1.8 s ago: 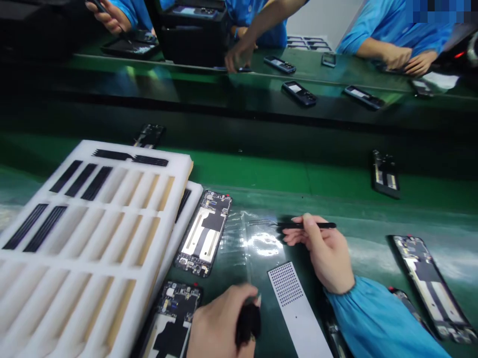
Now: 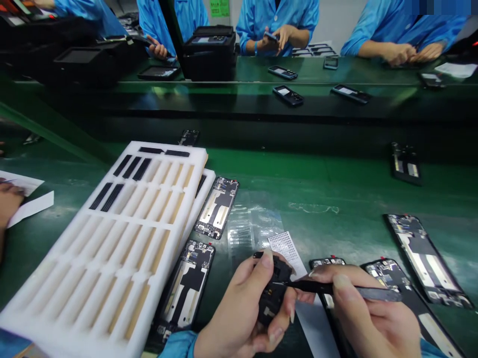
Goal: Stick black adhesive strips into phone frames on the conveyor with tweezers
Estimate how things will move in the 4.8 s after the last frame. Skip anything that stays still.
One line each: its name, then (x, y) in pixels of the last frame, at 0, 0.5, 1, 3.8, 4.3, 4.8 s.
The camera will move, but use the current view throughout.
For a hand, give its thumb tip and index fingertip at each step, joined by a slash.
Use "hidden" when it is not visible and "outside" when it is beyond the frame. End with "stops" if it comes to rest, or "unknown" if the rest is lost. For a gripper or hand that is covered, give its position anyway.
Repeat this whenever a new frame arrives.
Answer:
black tweezers: (340, 290) (373, 311) (463, 280) (366, 274) (373, 283) hidden
bunch of black plastic parts: (273, 288) (290, 305) (269, 272) hidden (248, 277) outside
left hand: (269, 252)/(280, 271) (286, 268)/(303, 279) (279, 280)/(268, 249) unknown
right hand: (336, 280)/(312, 283) (361, 299)/(336, 296) (414, 279)/(385, 268) (359, 269)/(337, 268) (353, 277)/(340, 265) outside

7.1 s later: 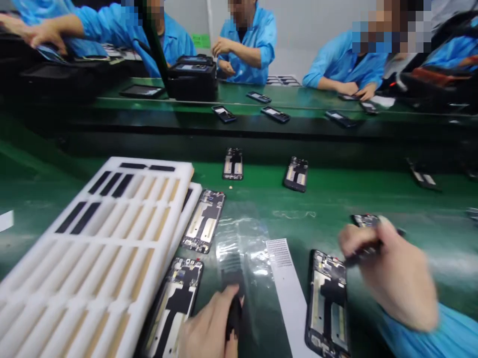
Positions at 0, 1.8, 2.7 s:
black tweezers: (372, 249) (337, 274) (279, 200)
bunch of black plastic parts: (235, 315) (226, 302) hidden
left hand: (222, 317)/(235, 287) (230, 280)/(235, 273) (226, 264)/(247, 236)
right hand: (371, 218)/(346, 251) (309, 230)/(296, 232) (273, 193)/(270, 204)

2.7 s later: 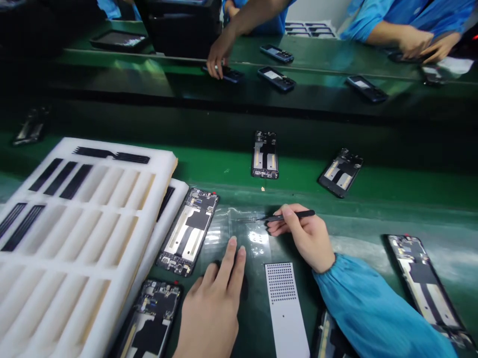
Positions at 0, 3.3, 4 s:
black tweezers: (290, 216) (267, 333) (348, 324)
bunch of black plastic parts: hidden (243, 316) (287, 357)
left hand: (212, 291)/(241, 253) (250, 322)/(265, 296) (251, 351)/(283, 312)
right hand: (283, 207)/(276, 216) outside/(268, 345) (340, 320)/(325, 316)

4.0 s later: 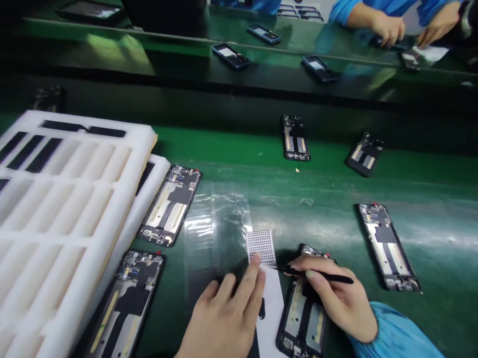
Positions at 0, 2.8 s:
black tweezers: (314, 273) outside
bunch of black plastic parts: (261, 307) outside
open phone frame: (305, 306) (354, 317)
left hand: (229, 306)/(260, 274) outside/(326, 352)
right hand: (308, 271)/(294, 269) outside

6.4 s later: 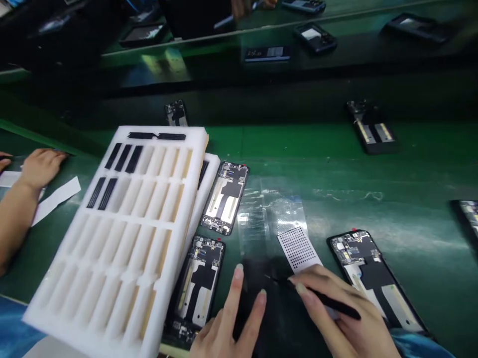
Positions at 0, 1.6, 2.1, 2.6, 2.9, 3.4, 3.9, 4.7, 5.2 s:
black tweezers: (317, 295) hidden (321, 173) (322, 176) (324, 174) (324, 176) (323, 178) (322, 179) (364, 207)
bunch of black plastic parts: hidden (250, 302) hidden hidden hidden (268, 222) (282, 220) (285, 218) (281, 231)
left hand: (227, 320)/(260, 286) (251, 279)/(262, 269) (244, 242)/(269, 210) (247, 238)/(272, 208) (246, 235)/(270, 207) (249, 228)/(270, 203) (259, 228)/(279, 195) (267, 225)/(284, 196) (296, 230)/(296, 210)

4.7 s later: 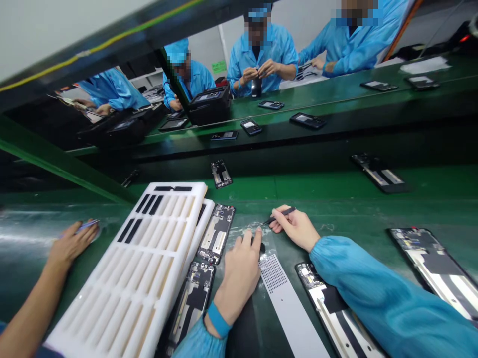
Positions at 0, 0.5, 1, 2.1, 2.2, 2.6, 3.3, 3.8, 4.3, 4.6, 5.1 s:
black tweezers: (279, 216) (276, 229) (275, 235) (373, 208) (355, 226) (308, 283) (295, 272) (326, 243) (329, 250) (331, 258) (331, 255)
bunch of black plastic parts: (261, 249) (244, 250) (246, 254) (232, 263) (223, 278) hidden hidden hidden (267, 304) (271, 318) (311, 353)
left hand: (248, 254)/(261, 230) (251, 248)/(256, 236) (251, 253)/(258, 241) (235, 262)/(242, 243) (235, 278)/(230, 249) (251, 329)/(277, 296) (258, 328)/(277, 293) (255, 318)/(277, 292) (270, 303)/(280, 314) (278, 319)/(281, 293) outside/(318, 324)
right hand: (272, 211)/(271, 217) (270, 222)/(265, 236) (269, 229)/(262, 239) (309, 245)/(298, 242) (329, 245)/(312, 241) (302, 281)/(295, 286) (284, 275)/(283, 284) (322, 233)/(313, 244) (317, 246)/(316, 267) (322, 257)/(314, 260) (322, 252)/(317, 259)

